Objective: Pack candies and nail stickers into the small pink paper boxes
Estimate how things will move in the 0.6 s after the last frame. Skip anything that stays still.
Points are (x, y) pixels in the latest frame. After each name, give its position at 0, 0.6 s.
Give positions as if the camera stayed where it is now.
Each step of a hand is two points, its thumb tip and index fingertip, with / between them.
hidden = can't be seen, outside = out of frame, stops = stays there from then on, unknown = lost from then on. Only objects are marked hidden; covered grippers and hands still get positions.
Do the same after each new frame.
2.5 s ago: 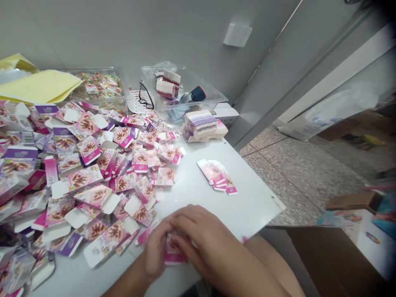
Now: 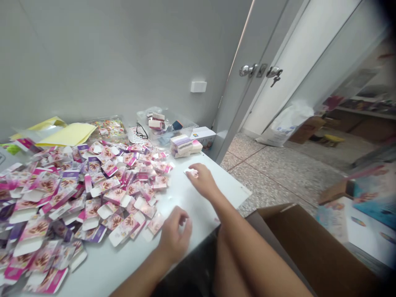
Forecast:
right hand: (187, 172)/(187, 168) (192, 177)/(197, 172)

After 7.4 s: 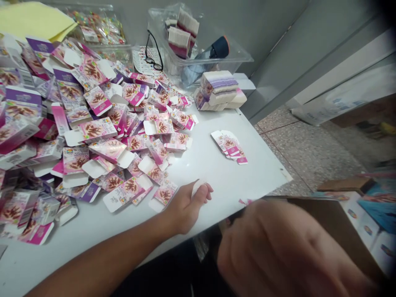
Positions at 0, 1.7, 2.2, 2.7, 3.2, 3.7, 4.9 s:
small pink paper box: (199, 189) (194, 204) (179, 192) (181, 197) (159, 134) hidden hidden
small pink paper box: (226, 144) (226, 144) (226, 144) (226, 144) (223, 140) (221, 138) (177, 187)

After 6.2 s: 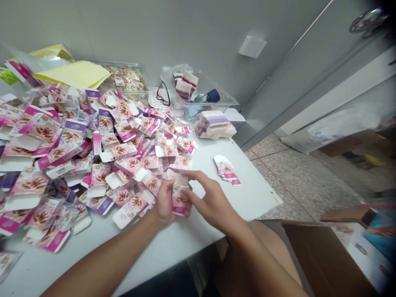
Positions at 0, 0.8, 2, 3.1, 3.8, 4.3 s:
small pink paper box: (181, 199) (185, 205) (172, 177) stops
small pink paper box: (225, 168) (225, 168) (203, 172) (184, 201) (189, 210) (180, 203)
left hand: (175, 179)/(193, 191) (172, 177)/(197, 192) (191, 187)/(199, 194) (176, 172)/(194, 175) (186, 186)/(200, 205) (175, 177)/(185, 185)
right hand: (185, 190)/(179, 182) (186, 196)/(182, 197) (202, 177)/(210, 173) (181, 210)/(182, 198) (193, 193)/(191, 196) (181, 194)/(173, 187)

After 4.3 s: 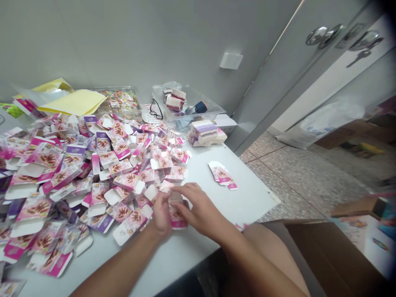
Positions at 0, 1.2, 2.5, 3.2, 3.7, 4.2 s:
small pink paper box: (178, 213) (182, 216) (149, 180) stops
small pink paper box: (221, 174) (221, 174) (218, 170) (183, 208) (187, 223) (181, 224)
left hand: (170, 188)/(180, 195) (169, 184)/(188, 196) (194, 199)/(197, 208) (169, 186)/(192, 187) (175, 195)/(188, 193) (181, 198)/(193, 199)
right hand: (176, 204)/(168, 199) (180, 205)/(174, 210) (214, 175)/(223, 170) (184, 225)/(182, 208) (184, 219)/(182, 211) (187, 220)/(183, 222)

